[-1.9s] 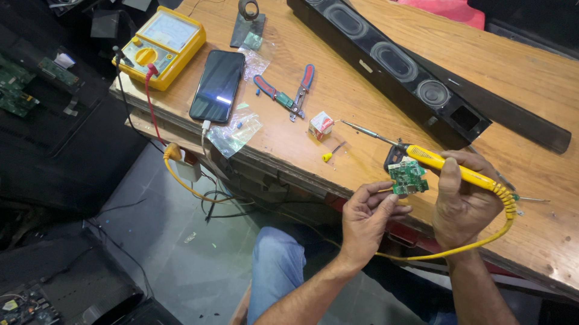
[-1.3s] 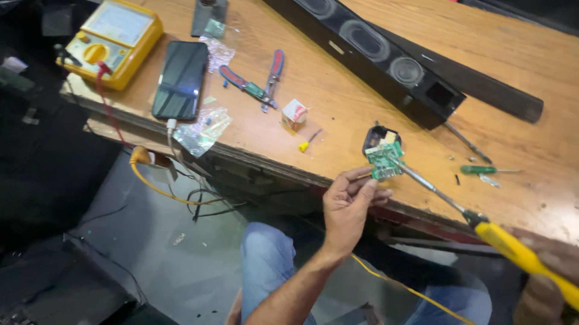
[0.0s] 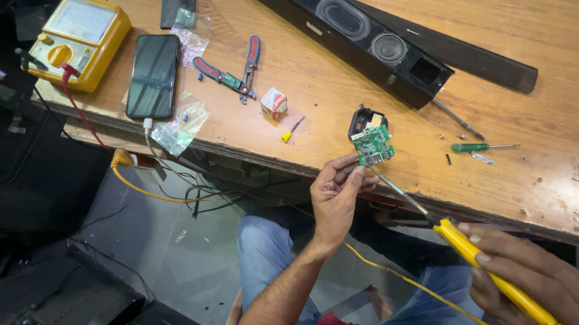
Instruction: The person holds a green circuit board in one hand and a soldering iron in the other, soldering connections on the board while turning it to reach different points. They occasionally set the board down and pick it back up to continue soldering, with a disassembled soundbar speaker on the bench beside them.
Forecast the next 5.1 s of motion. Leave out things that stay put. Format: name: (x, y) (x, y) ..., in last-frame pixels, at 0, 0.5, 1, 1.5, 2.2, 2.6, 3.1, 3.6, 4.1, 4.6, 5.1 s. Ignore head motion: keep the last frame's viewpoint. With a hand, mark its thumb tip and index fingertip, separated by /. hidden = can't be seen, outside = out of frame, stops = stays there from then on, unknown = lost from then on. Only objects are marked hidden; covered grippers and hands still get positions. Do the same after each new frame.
right hand: (468, 268)/(482, 254) (469, 264)/(482, 253) (467, 264)/(478, 251) (468, 265)/(482, 253) (468, 267)/(480, 253) (471, 263)/(482, 253) (471, 262)/(482, 252) (465, 264)/(475, 251) (463, 263)/(472, 247) (467, 263)/(477, 252) (467, 265)/(474, 248)

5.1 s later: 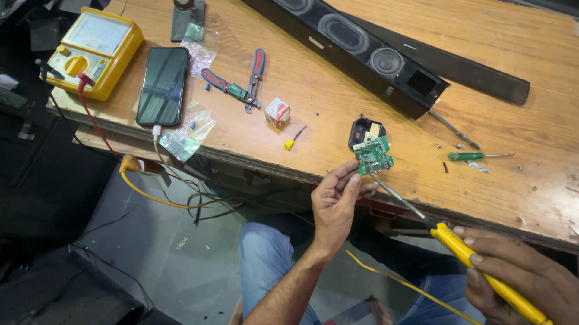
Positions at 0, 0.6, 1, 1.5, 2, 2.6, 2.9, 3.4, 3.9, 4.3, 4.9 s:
green circuit board: (373, 156) (367, 152) (359, 156) (359, 156) (359, 156) (362, 155) stops
yellow soldering iron: (448, 237) (521, 229) (502, 212) (497, 202) (419, 153) (388, 136) (396, 134) (397, 135) (410, 141) (394, 155) (409, 138)
small yellow-handled screwdriver: (294, 140) (294, 140) (294, 140) (293, 130) (309, 148) (329, 172) (340, 183) hidden hidden hidden (329, 198)
left hand: (357, 179)/(359, 163) (351, 173)/(350, 156) (333, 171)/(328, 154) (297, 137)/(291, 132) (293, 136)/(294, 122) (339, 185)/(345, 175) (343, 181)/(349, 171) (345, 180)/(347, 176) (349, 188)/(352, 183) (356, 196)/(358, 192) (346, 188)/(346, 184)
right hand: (465, 272)/(471, 255) (520, 263)/(536, 250) (519, 257)/(525, 239) (504, 247)/(509, 229) (401, 179)/(402, 173) (371, 178)/(374, 160) (377, 180)/(384, 159) (372, 174)/(384, 158) (379, 179)/(396, 167) (374, 195)/(392, 182) (380, 174)/(393, 163)

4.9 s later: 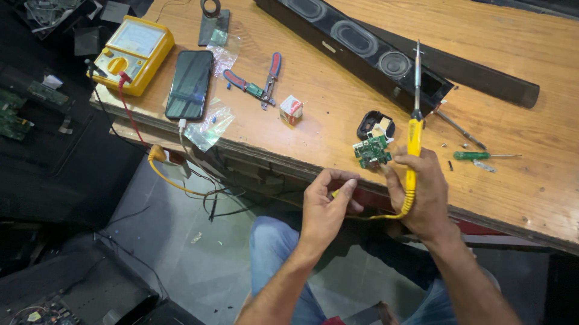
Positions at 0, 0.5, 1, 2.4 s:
yellow soldering iron: (414, 135) (383, 132) (418, 127) (429, 140)
small yellow-handled screwdriver: (337, 191) (339, 183) (342, 173) hidden
left hand: (354, 184)/(355, 180) (353, 174)/(352, 174) (352, 164)/(353, 163) (355, 156)/(353, 155)
right hand: (386, 171)/(399, 159) (371, 175)/(372, 153) (377, 169)/(400, 148) (388, 176)/(410, 159)

